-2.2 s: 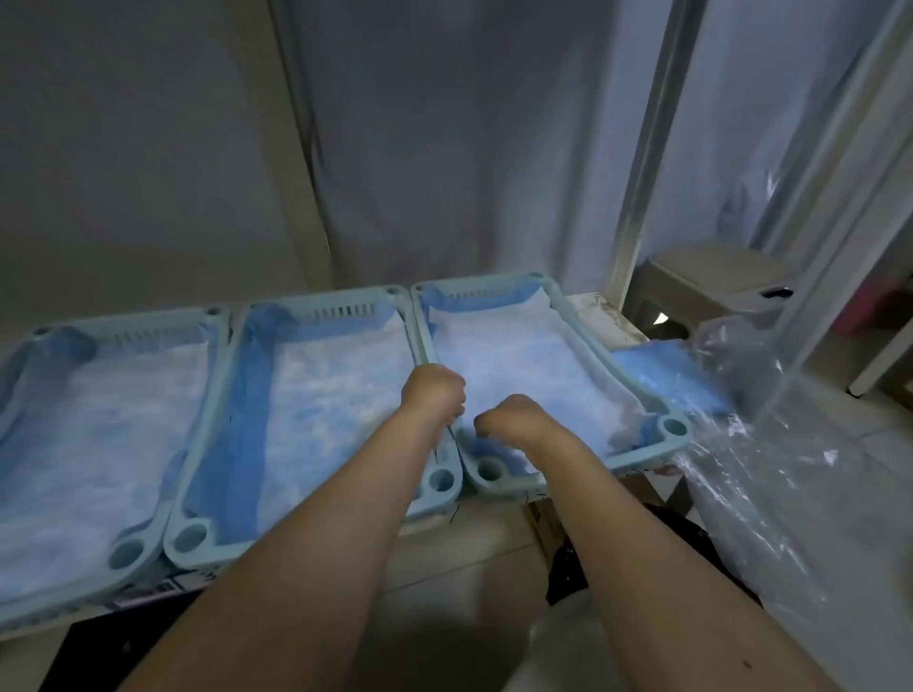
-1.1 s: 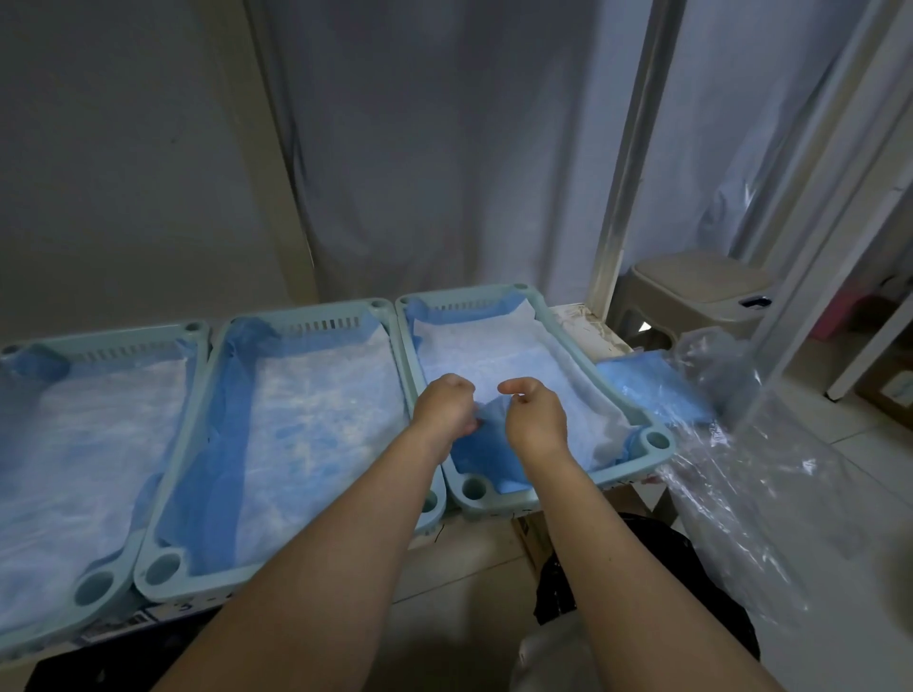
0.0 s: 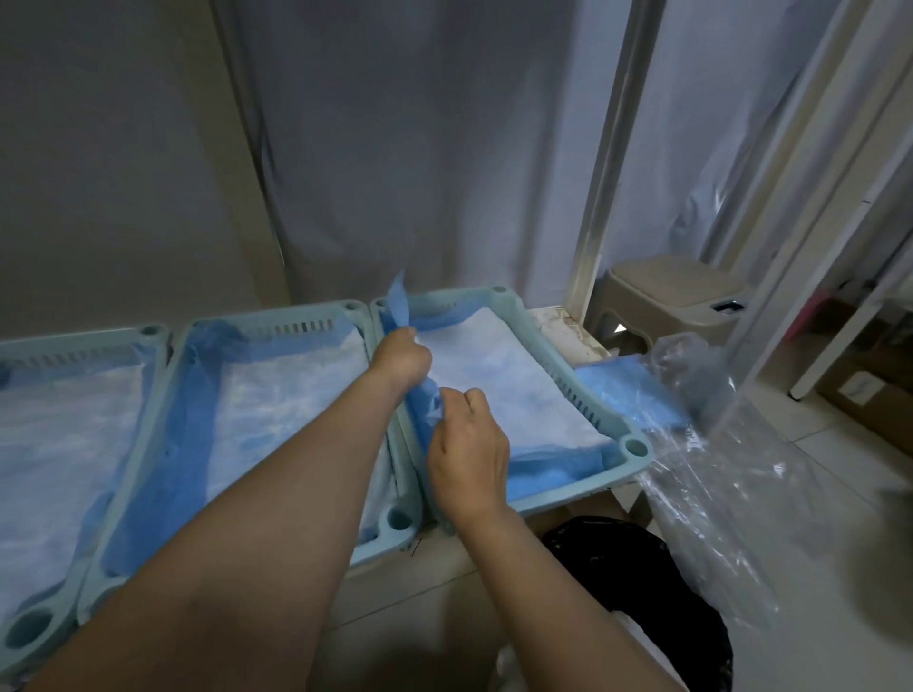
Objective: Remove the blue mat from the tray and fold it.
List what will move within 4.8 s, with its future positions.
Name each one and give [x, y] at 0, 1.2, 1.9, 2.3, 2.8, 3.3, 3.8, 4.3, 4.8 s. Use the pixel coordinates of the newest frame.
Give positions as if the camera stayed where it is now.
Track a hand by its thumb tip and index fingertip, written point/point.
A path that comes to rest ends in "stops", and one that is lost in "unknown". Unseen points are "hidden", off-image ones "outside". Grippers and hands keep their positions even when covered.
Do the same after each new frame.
blue and white absorbent mat: [492, 380] [357, 420] [369, 413] [376, 413] [357, 414] [343, 404] [351, 393] [383, 407] [399, 403]
left hand: [410, 353]/[409, 324] [229, 474]/[240, 478] [458, 424]/[461, 409] [534, 476]/[509, 411] [418, 382]/[432, 344] [380, 360]/[392, 327] [381, 352]/[391, 327] [471, 367]/[483, 392] [487, 389]/[497, 388]
right hand: [454, 414]/[438, 403] [254, 515]/[276, 542] [501, 436]/[506, 437] [508, 413]/[506, 416] [475, 459]/[465, 451] [439, 476]/[432, 478] [515, 372]/[507, 367] [539, 373]/[504, 347] [547, 354]/[532, 362]

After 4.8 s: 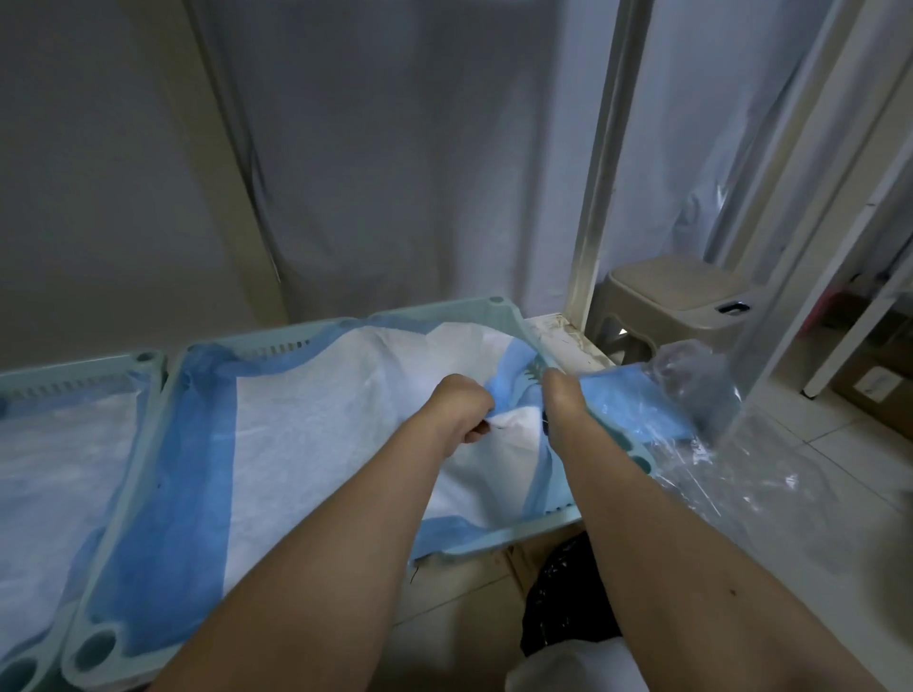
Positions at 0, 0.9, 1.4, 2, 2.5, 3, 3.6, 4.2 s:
blue and white absorbent mat: [392, 425] [404, 422] [401, 429] [361, 448] [313, 452] [326, 442] [332, 434] [347, 429]
left hand: [482, 409]/[491, 408] [518, 403]/[532, 376] unknown
right hand: [544, 369]/[529, 378] [518, 314]/[534, 321] [572, 438]/[576, 427] [417, 385]/[436, 385] [284, 443]/[293, 445] [295, 502]/[313, 501] [267, 472]/[268, 476] [278, 467]/[273, 427]

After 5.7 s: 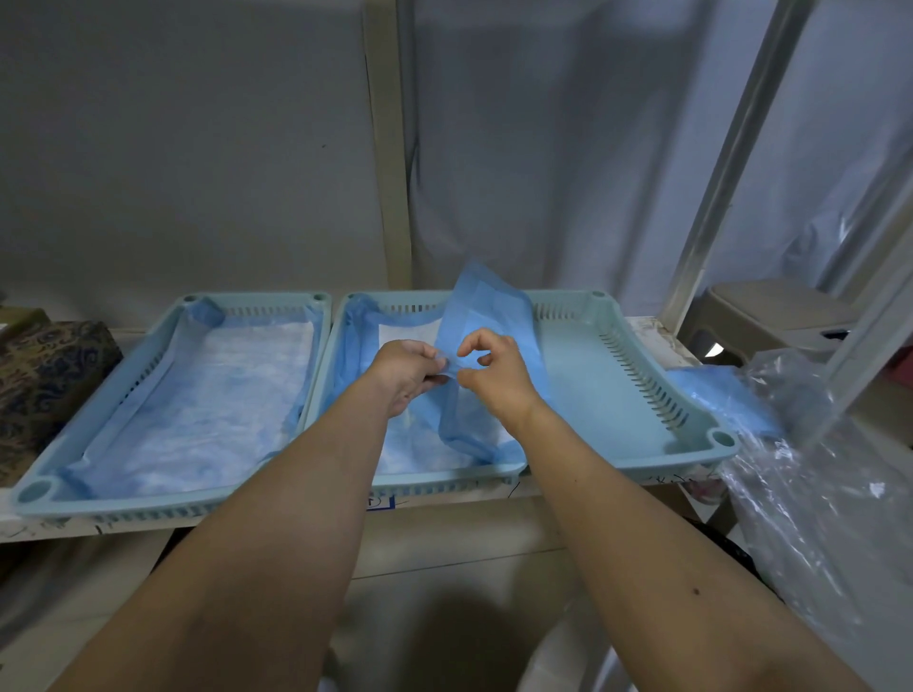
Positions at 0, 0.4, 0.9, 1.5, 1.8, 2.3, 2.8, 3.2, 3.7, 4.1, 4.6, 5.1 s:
blue and white absorbent mat: [482, 368] [479, 362] [476, 360] [474, 363] [488, 338] [481, 336] [483, 347] [479, 365] [461, 342] [443, 360] [436, 397] [455, 373]
left hand: [442, 365]/[446, 362] [445, 356]/[446, 355] [455, 357]/[459, 355] [432, 311]/[440, 314] [416, 263]/[428, 262] [382, 260]/[391, 262] [375, 291]/[383, 287] [425, 344]/[438, 341] [411, 374]/[416, 378] [403, 417]/[419, 415] [410, 427]/[419, 427] [409, 377]/[413, 379]
right hand: [456, 373]/[459, 356] [455, 359]/[456, 368] [463, 355]/[461, 368] [480, 367]/[497, 389] [582, 387]/[591, 375] [606, 360]/[620, 361] [630, 357]/[619, 365] [537, 355]/[534, 367] [408, 317]/[416, 327] [348, 368]/[371, 379] [429, 332]/[424, 359] [415, 417]/[440, 405]

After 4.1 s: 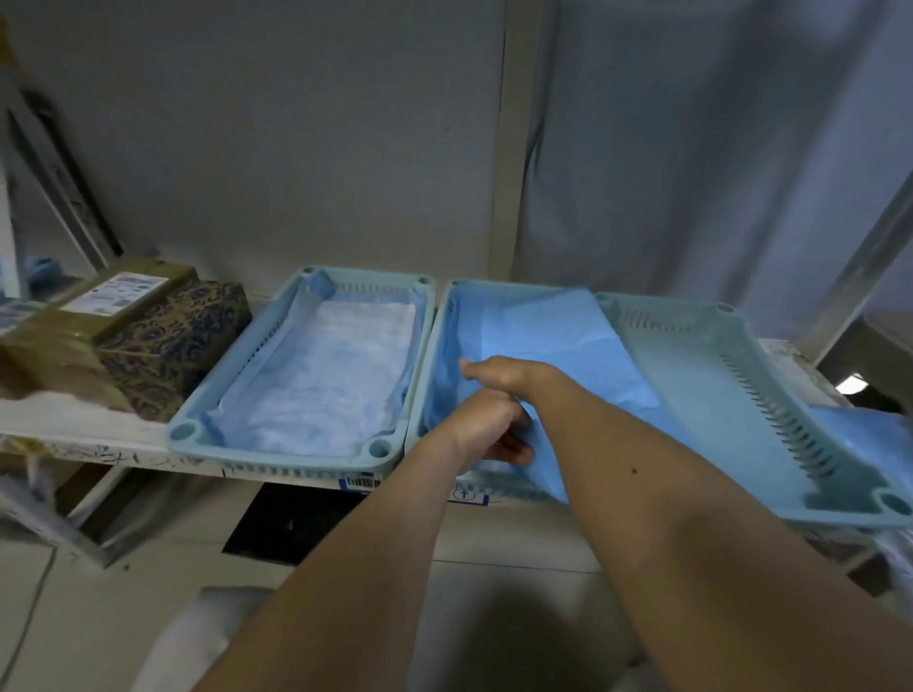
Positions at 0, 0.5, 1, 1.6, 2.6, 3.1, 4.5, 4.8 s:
blue and white absorbent mat: [564, 364] [555, 402] [583, 380] [616, 387] [702, 300] [740, 319] [631, 406] [620, 413]
left hand: [518, 418]/[535, 418] [525, 430]/[533, 430] [531, 377]/[537, 381] [580, 356]/[567, 277] [586, 319]/[578, 317] [590, 296]/[561, 321] [505, 433]/[504, 433] unknown
right hand: [462, 358]/[478, 372] [549, 331]/[534, 358] [532, 421]/[563, 413] [603, 342]/[607, 341] outside outside [805, 450]/[816, 458] [784, 458]/[794, 461]

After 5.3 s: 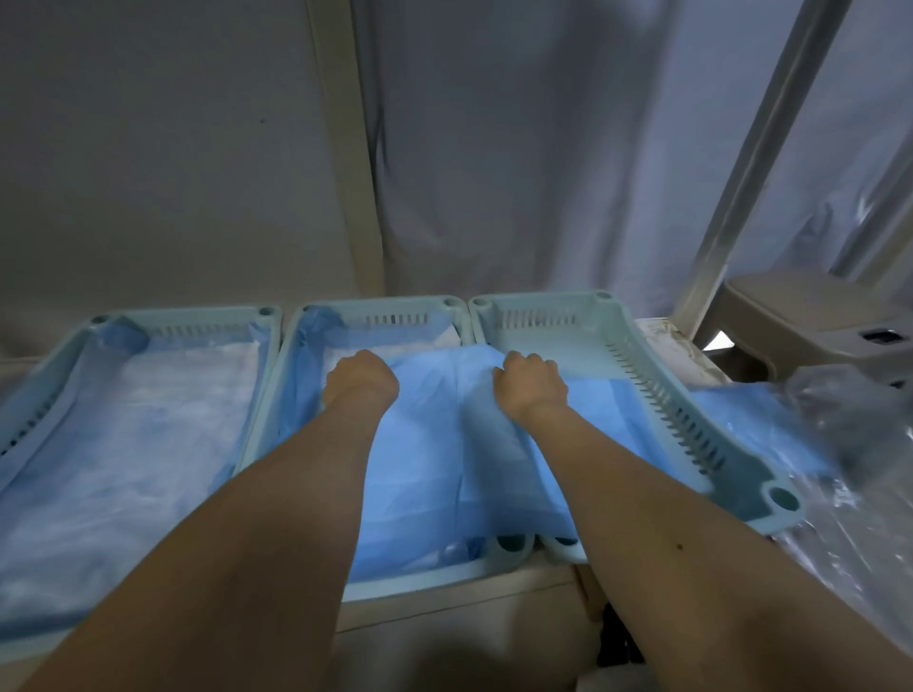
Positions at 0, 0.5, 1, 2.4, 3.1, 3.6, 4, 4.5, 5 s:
blue and white absorbent mat: [478, 449] [451, 464] [455, 461] [493, 454] [492, 455] [485, 453] [487, 443] stops
left hand: [370, 377]/[365, 376] [384, 337]/[383, 358] [358, 329]/[360, 353] [386, 357]/[378, 360] [365, 352]/[346, 343] [461, 339]/[451, 347] [470, 345]/[456, 337] [434, 337]/[430, 334] [389, 346]/[385, 328]
right hand: [502, 363]/[511, 363] [468, 350]/[455, 331] [475, 343]/[460, 334] [609, 359]/[626, 363] [621, 369]/[637, 357] [496, 345]/[499, 333] [492, 350]/[492, 329] [550, 349]/[543, 344] [597, 364]/[594, 356]

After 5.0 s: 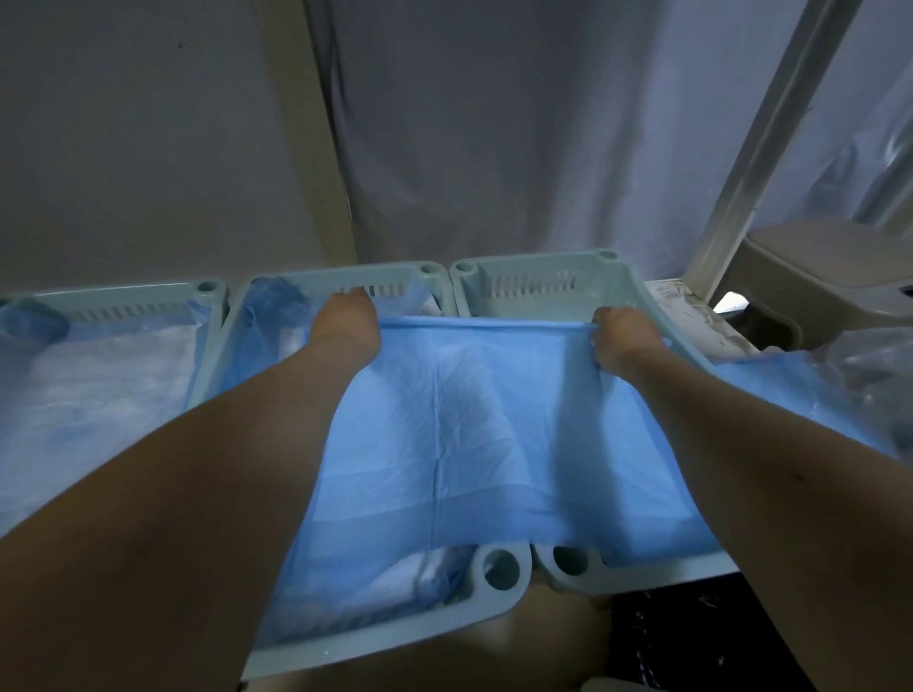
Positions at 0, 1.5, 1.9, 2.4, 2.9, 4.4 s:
blue and white absorbent mat: [482, 439] [495, 443] [499, 430] [498, 434] [484, 431] [488, 433]
left hand: [353, 323]/[349, 302] [316, 470]/[335, 415] [390, 424]/[371, 402] [476, 414]/[457, 392] [467, 348]/[450, 364] [442, 406]/[423, 379]
right hand: [604, 336]/[600, 326] [673, 445]/[656, 432] [613, 413]/[621, 406] [512, 408]/[512, 393] [486, 351]/[485, 360] [514, 392]/[518, 369]

